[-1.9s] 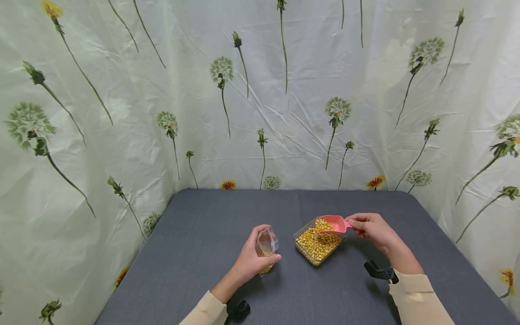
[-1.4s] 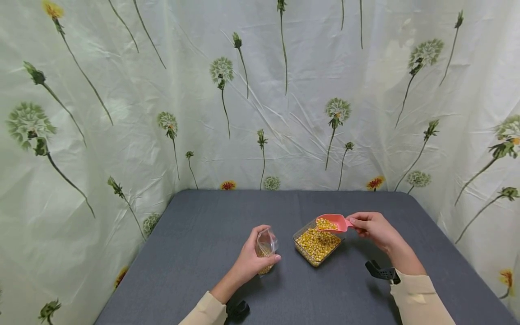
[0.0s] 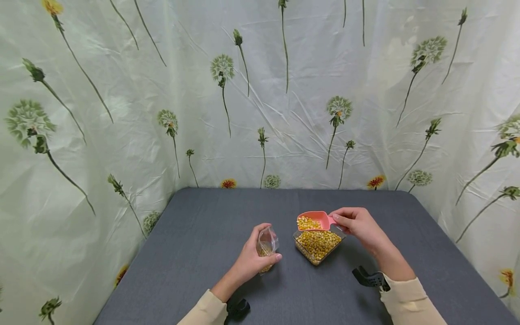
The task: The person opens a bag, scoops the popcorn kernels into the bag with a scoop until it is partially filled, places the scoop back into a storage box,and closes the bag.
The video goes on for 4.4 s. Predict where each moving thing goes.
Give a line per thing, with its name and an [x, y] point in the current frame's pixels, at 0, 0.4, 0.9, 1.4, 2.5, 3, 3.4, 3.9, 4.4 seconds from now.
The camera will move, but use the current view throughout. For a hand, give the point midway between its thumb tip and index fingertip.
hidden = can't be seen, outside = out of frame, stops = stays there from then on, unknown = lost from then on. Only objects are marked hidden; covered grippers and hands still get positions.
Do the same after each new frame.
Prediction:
pink plastic scoop: [316, 221] [309, 225] [297, 230] [285, 239] [277, 240] [275, 238] [275, 237] [289, 229] [312, 221]
right hand: [330, 218] [322, 220] [310, 227] [298, 234] [289, 236] [285, 238] [285, 238] [301, 228] [321, 219]

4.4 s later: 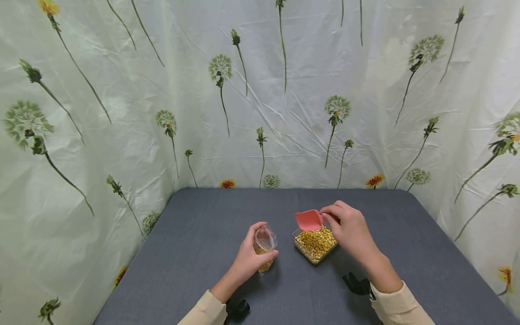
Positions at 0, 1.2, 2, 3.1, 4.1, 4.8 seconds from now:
pink plastic scoop: [310, 220] [333, 230] [329, 234] [327, 223] [319, 219] [304, 224]
right hand: [320, 218] [339, 225] [336, 229] [338, 221] [332, 215] [318, 219]

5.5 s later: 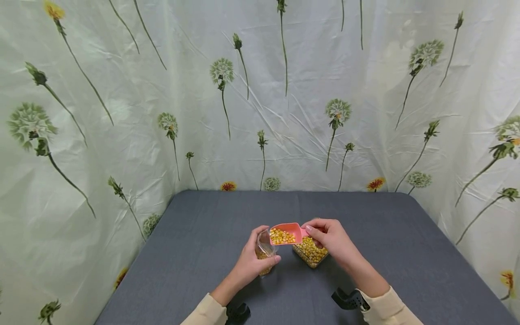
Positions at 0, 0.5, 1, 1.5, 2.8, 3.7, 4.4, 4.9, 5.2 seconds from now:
pink plastic scoop: [288, 235] [281, 239] [277, 241] [274, 239] [310, 235] [318, 239] [333, 229] [331, 234] [326, 237]
right hand: [302, 231] [294, 236] [289, 237] [281, 244] [320, 228] [329, 233] [337, 219] [335, 221] [335, 231]

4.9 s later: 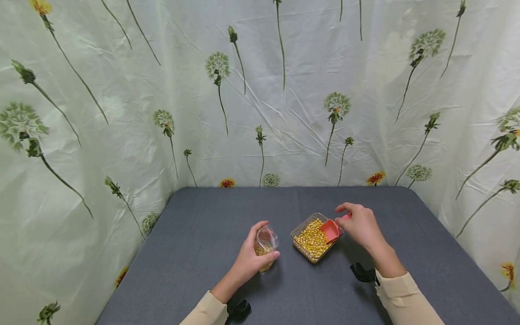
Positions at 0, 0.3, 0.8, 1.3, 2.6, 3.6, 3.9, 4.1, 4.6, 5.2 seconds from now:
pink plastic scoop: [331, 230] [326, 233] [328, 233] [329, 232] [328, 223] [315, 223] [310, 223] [307, 223] [298, 227] [286, 233]
right hand: [335, 217] [335, 227] [340, 230] [340, 228] [341, 220] [329, 220] [325, 220] [322, 220] [313, 224] [301, 229]

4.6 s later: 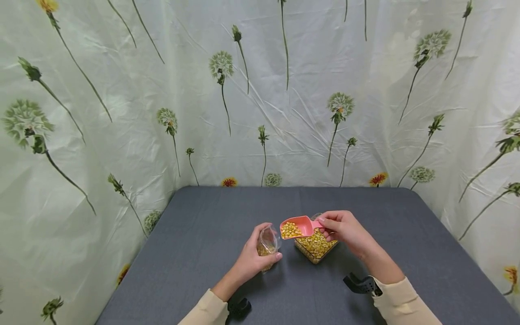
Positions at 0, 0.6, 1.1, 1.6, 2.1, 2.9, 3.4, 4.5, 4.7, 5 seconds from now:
pink plastic scoop: [300, 227] [288, 233] [283, 235] [282, 237] [280, 235] [296, 225] [322, 222] [327, 235] stops
right hand: [315, 224] [303, 229] [298, 232] [296, 232] [290, 238] [311, 222] [328, 216] [337, 224] [334, 231] [340, 232]

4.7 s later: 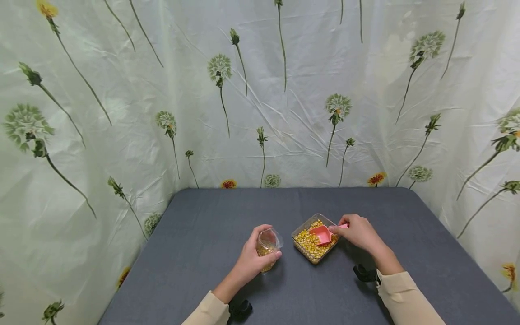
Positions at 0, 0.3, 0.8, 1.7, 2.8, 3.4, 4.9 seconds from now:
pink plastic scoop: [323, 235] [327, 235] [329, 231] [330, 222] [318, 219] [305, 220] [283, 236]
right hand: [333, 231] [339, 232] [339, 229] [343, 221] [332, 218] [320, 220] [296, 232]

